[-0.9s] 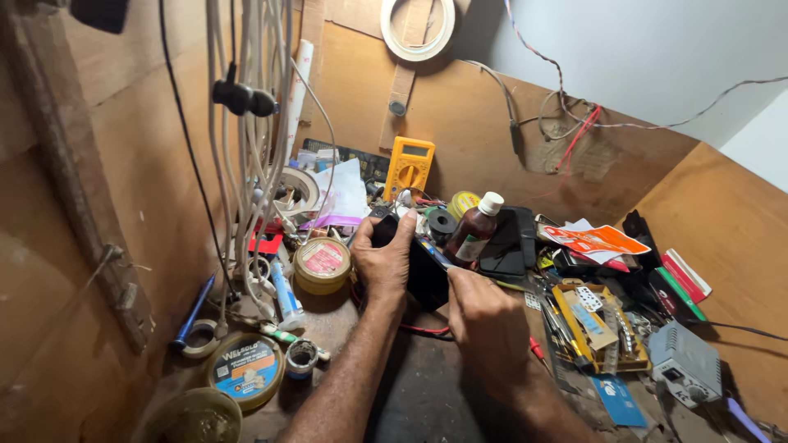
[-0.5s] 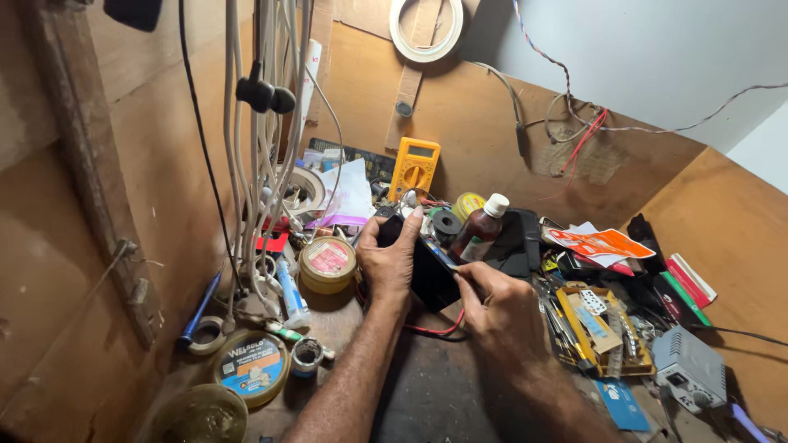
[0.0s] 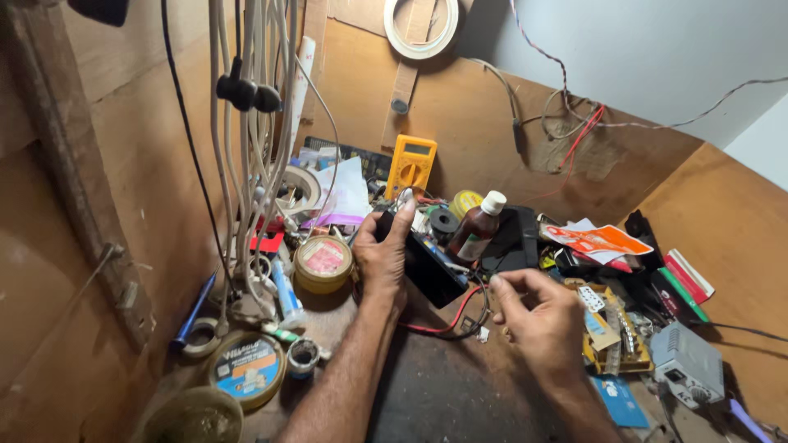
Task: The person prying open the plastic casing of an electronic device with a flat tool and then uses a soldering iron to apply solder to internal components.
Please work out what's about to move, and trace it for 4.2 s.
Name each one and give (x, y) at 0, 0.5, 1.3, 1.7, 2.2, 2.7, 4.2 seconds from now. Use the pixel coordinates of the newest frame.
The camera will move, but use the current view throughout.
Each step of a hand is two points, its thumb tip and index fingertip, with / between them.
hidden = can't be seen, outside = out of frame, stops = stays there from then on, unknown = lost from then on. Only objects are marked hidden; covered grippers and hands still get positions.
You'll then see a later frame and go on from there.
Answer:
flat metal pry tool: (485, 288) (473, 314) (464, 311) (470, 315) (477, 319) (485, 324) (488, 345)
left hand: (408, 207)/(401, 218) (414, 208)/(411, 214) (415, 210)/(412, 217) (422, 214)/(415, 226) (423, 216)/(418, 225) (423, 215)/(414, 229) (388, 206)/(409, 224)
right hand: (492, 284)/(490, 284) (476, 295)/(476, 278) (465, 303)/(466, 266) (466, 305)/(466, 270) (460, 302)/(457, 260) (460, 304)/(460, 262) (430, 259)/(434, 260)

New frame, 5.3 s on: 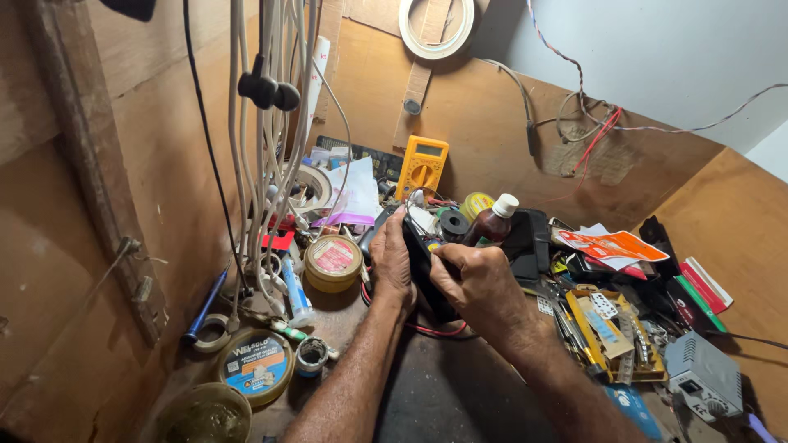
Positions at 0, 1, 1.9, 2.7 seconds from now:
left hand: (398, 211)/(419, 210) (399, 214)/(412, 229) (401, 217)/(419, 224) (399, 215)/(419, 221)
right hand: (430, 261)/(435, 262) (420, 250)/(433, 256) (423, 249)/(427, 248) (419, 243)/(433, 253)

